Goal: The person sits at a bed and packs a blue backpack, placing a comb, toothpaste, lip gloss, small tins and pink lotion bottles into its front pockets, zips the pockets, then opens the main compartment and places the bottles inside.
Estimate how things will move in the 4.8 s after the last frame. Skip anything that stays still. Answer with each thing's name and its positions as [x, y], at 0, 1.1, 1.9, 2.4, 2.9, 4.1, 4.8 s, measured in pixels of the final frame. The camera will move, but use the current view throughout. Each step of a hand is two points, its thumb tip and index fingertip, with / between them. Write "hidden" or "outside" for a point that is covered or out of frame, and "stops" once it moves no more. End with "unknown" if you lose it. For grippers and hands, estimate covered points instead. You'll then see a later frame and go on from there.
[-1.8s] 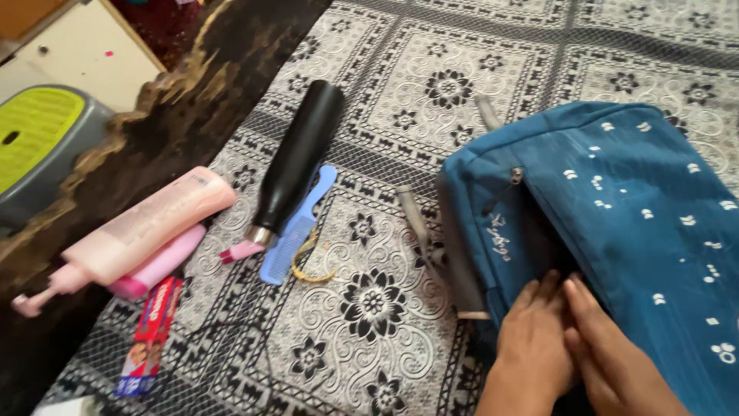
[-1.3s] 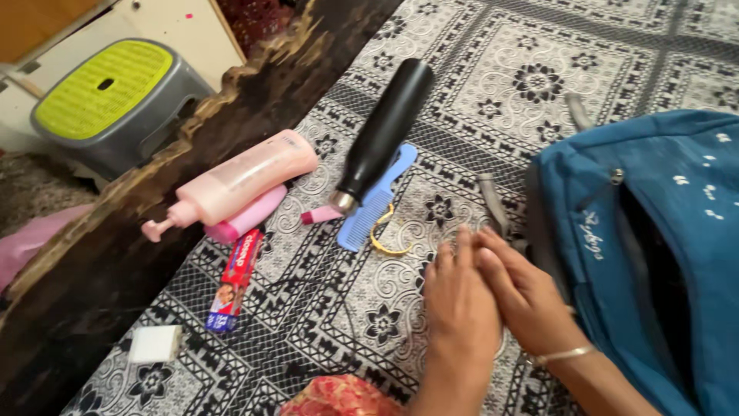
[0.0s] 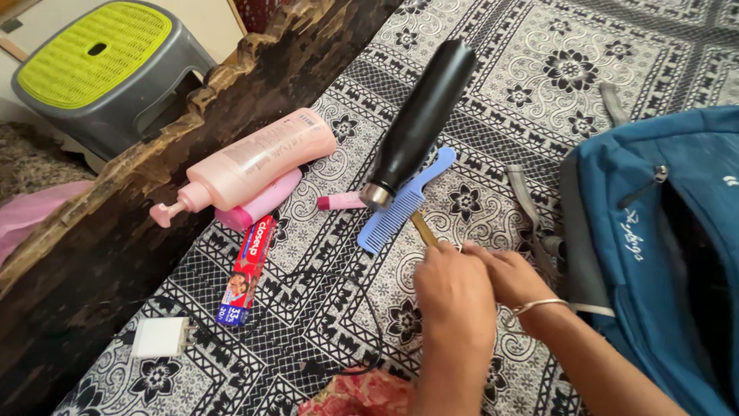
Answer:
gold wristwatch: [427, 233] [576, 259] [619, 308] hidden hidden hidden hidden
red toothpaste box: [247, 270] [247, 270] [247, 270] [247, 270] [247, 270] [259, 250] [308, 289]
blue backpack: [667, 248] [667, 248] [693, 283] [698, 283] [698, 282] [653, 244] [653, 244]
left hand: [464, 282]/[456, 279] [604, 288]/[584, 272] [651, 298]/[649, 296] outside outside/[732, 323] [236, 291]/[206, 285] [307, 319]/[286, 316]
right hand: [471, 249]/[456, 255] [605, 257]/[594, 255] outside outside outside [248, 253]/[269, 279] [297, 289]/[275, 311]

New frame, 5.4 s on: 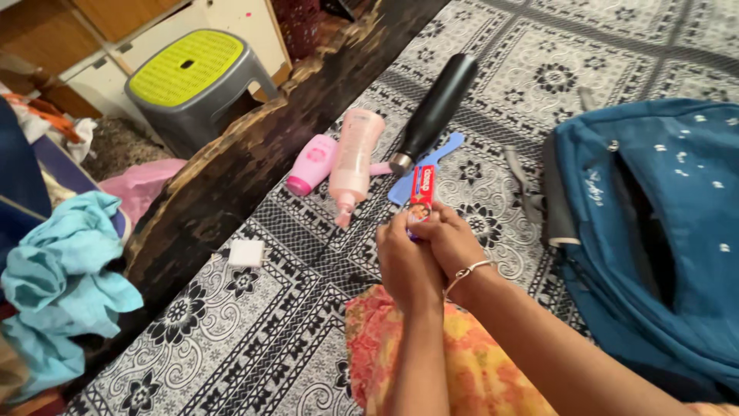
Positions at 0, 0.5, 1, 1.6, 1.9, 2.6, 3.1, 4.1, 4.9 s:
red toothpaste box: [421, 199] [532, 174] [610, 206] [628, 182] [659, 198] hidden hidden hidden hidden
blue plastic comb: [434, 158] [434, 158] [434, 158] [434, 158] [434, 158] [434, 158] [434, 158] [430, 161] [527, 169]
blue backpack: [658, 237] [658, 237] [658, 237] [678, 273] [680, 280] [690, 276] [672, 249] stops
left hand: [430, 211]/[413, 210] [564, 203]/[523, 185] [613, 242]/[601, 218] [627, 207]/[622, 206] [650, 216]/[643, 221] [711, 183]/[712, 183] [640, 205]/[639, 179] [417, 177]/[398, 181] [537, 197]/[525, 200]
right hand: [413, 221]/[412, 205] [522, 211]/[537, 179] [603, 234]/[610, 211] [639, 207]/[689, 203] [674, 208]/[718, 190] [712, 201]/[722, 185] [624, 211]/[649, 186] [412, 188]/[405, 178] [518, 214]/[518, 191]

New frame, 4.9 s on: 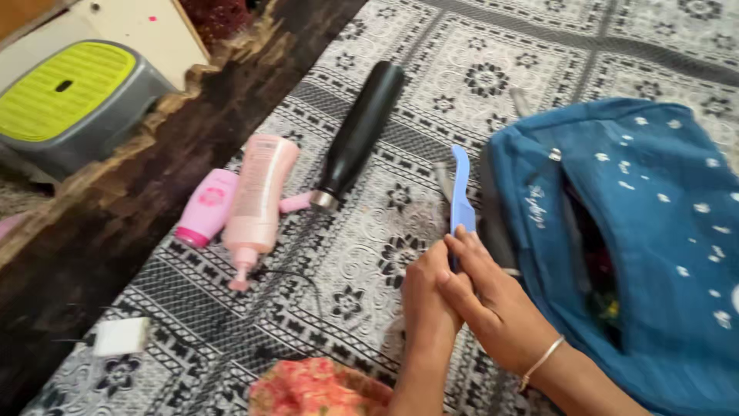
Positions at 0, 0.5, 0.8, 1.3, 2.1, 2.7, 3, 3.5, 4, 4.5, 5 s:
blue plastic comb: [461, 206] [569, 223] [566, 250] [594, 268] hidden hidden hidden hidden hidden hidden hidden
small pink lip gloss tube: [294, 203] [294, 203] [294, 203] [294, 203] [294, 203] [294, 203] [294, 203] [300, 218] [307, 239] [421, 202] [672, 223]
blue backpack: [629, 248] [629, 248] [625, 251] [610, 255] [606, 248] [603, 238] stops
left hand: [469, 250]/[458, 251] [581, 290]/[569, 273] [590, 305]/[559, 268] [603, 305]/[586, 267] [625, 218]/[618, 217] [400, 230]/[394, 210] [309, 228]/[306, 218] [311, 206]/[300, 199] [308, 247]/[313, 254] [427, 243]/[424, 219] [577, 260]/[581, 248]
right hand: [446, 281]/[449, 242] [596, 343]/[593, 285] [613, 287]/[622, 254] [654, 293]/[683, 279] [647, 268]/[648, 251] [425, 262]/[396, 231] [329, 261]/[307, 229] [314, 242]/[309, 221] [334, 273]/[318, 241] [440, 257]/[435, 206] [651, 230]/[609, 185]

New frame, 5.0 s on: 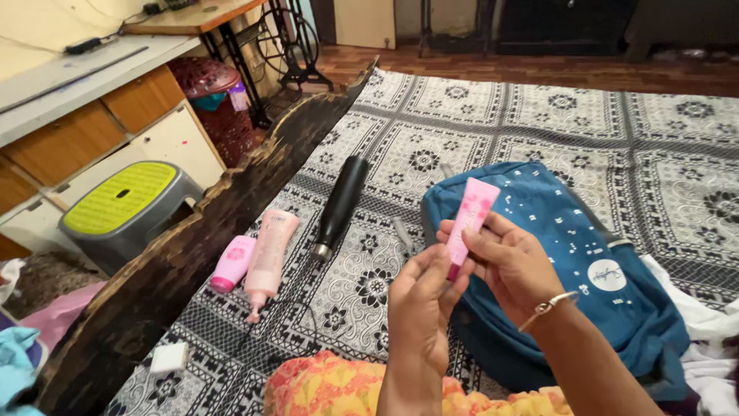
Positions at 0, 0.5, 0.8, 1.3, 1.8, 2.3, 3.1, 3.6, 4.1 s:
small pink lip gloss tube: [469, 224] [506, 231] [505, 230] [497, 236] [478, 250] [496, 281] [500, 277] stops
small pink lotion bottle: [233, 263] [233, 263] [233, 263] [233, 263] [233, 263] [233, 263] [233, 263] [233, 263] [208, 259]
blue backpack: [560, 277] [560, 277] [560, 277] [560, 277] [560, 277] [562, 299] [566, 296] [538, 277] [538, 277]
left hand: [437, 250]/[448, 249] [461, 255]/[465, 259] [454, 251]/[460, 254] [478, 260]/[470, 264] [453, 256]/[448, 262] [469, 263]/[465, 273] [507, 283]/[497, 284] [293, 258]/[295, 257] [195, 275]/[186, 266]
right hand: [471, 231]/[460, 214] [505, 236]/[495, 224] [504, 237]/[496, 222] [490, 242]/[481, 231] [487, 259]/[471, 262] [499, 279]/[538, 286] [499, 275]/[516, 273] [296, 266]/[291, 256] [183, 289]/[187, 286]

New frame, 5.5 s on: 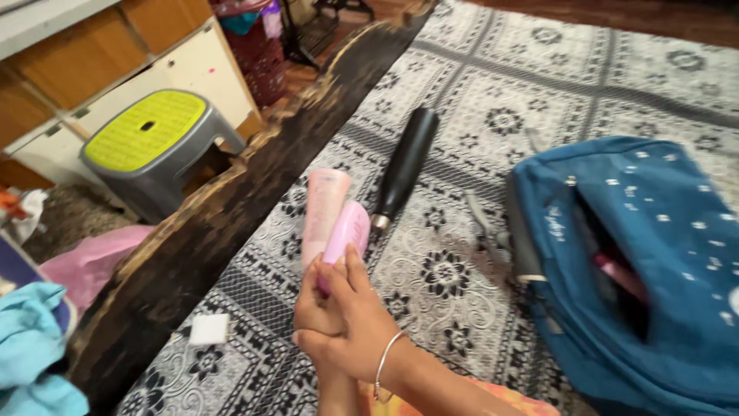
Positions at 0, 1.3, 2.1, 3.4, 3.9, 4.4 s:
small pink lotion bottle: [345, 240] [425, 259] stops
blue backpack: [635, 272] [638, 290] [630, 295] [624, 289] [617, 288] [594, 277]
left hand: [341, 270]/[331, 261] [576, 189]/[565, 182] [571, 181]/[566, 181] [607, 241]/[608, 240] [608, 220]/[609, 220] [571, 209]/[566, 212]
right hand: [302, 343]/[323, 264] [602, 195]/[588, 170] [599, 199]/[574, 179] [596, 202]/[565, 187] [596, 219]/[565, 210] [604, 214]/[570, 194]

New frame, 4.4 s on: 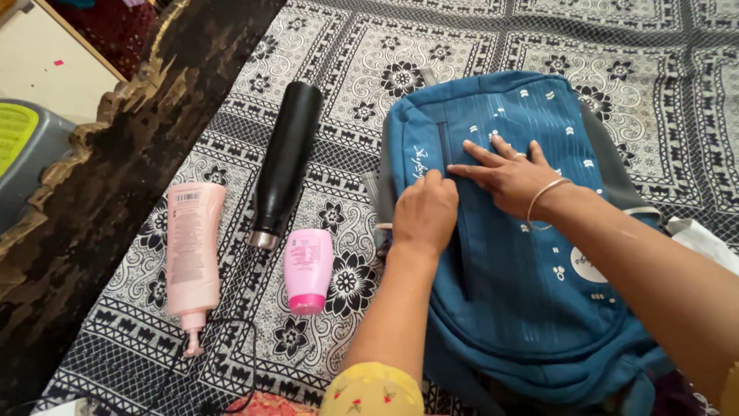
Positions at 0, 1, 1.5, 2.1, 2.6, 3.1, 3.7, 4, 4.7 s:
blue backpack: [520, 231] [522, 239] [522, 240] [523, 238] [521, 238] [532, 251] [527, 252] [534, 250] [535, 261]
left hand: [447, 189]/[444, 192] [455, 262]/[456, 254] [459, 293]/[462, 282] [468, 329]/[469, 317] [466, 340]/[468, 325] [521, 343]/[513, 326] [573, 376]/[558, 360] [569, 384]/[552, 366] [586, 365]/[574, 338]
right hand: [488, 185]/[451, 168] [494, 193]/[455, 176] [492, 194]/[454, 175] [496, 196]/[455, 177] [499, 199]/[456, 179] [617, 246]/[605, 228] [609, 304]/[626, 274] [621, 253]/[609, 220] [642, 304]/[641, 300]

